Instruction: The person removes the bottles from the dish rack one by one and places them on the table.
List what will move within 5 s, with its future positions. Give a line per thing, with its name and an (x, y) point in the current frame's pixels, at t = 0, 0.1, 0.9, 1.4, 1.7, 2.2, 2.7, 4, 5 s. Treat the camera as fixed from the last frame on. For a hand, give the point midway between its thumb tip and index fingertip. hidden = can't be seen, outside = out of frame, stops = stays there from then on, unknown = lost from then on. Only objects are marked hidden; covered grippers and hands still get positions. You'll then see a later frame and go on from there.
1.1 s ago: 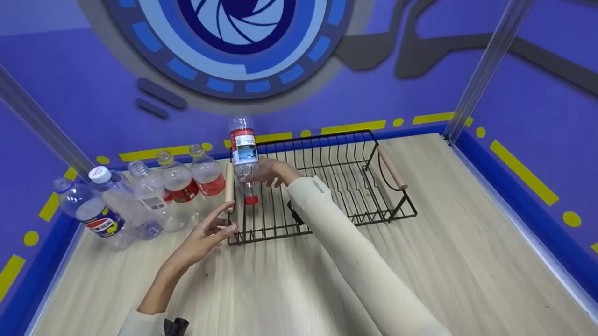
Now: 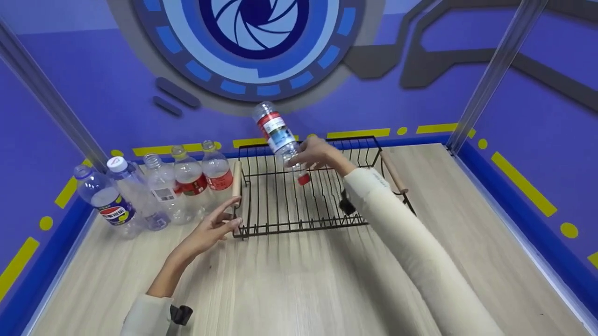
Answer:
clear water bottle with red cap: (281, 139) (289, 136) (298, 153) (309, 195) (317, 204) (305, 223) (295, 233) (294, 243) (239, 197)
left hand: (242, 212) (242, 212) (244, 212) (243, 212) (240, 211) (261, 221) (282, 240) (282, 250) (228, 216)
right hand: (294, 165) (304, 161) (324, 169) (336, 198) (343, 207) (334, 224) (325, 233) (338, 215) (395, 177)

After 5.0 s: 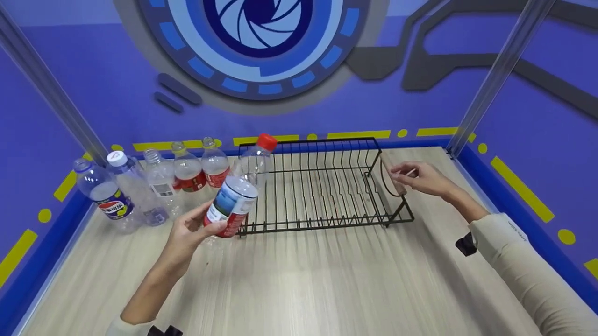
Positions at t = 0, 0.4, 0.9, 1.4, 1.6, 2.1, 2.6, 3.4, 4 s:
clear water bottle with red cap: (237, 194) (209, 184) (179, 196) (159, 202) (146, 204) (103, 219) (70, 223) (74, 216) (78, 205)
left hand: (226, 213) (205, 208) (195, 214) (172, 215) (162, 217) (122, 228) (89, 229) (89, 227) (97, 219)

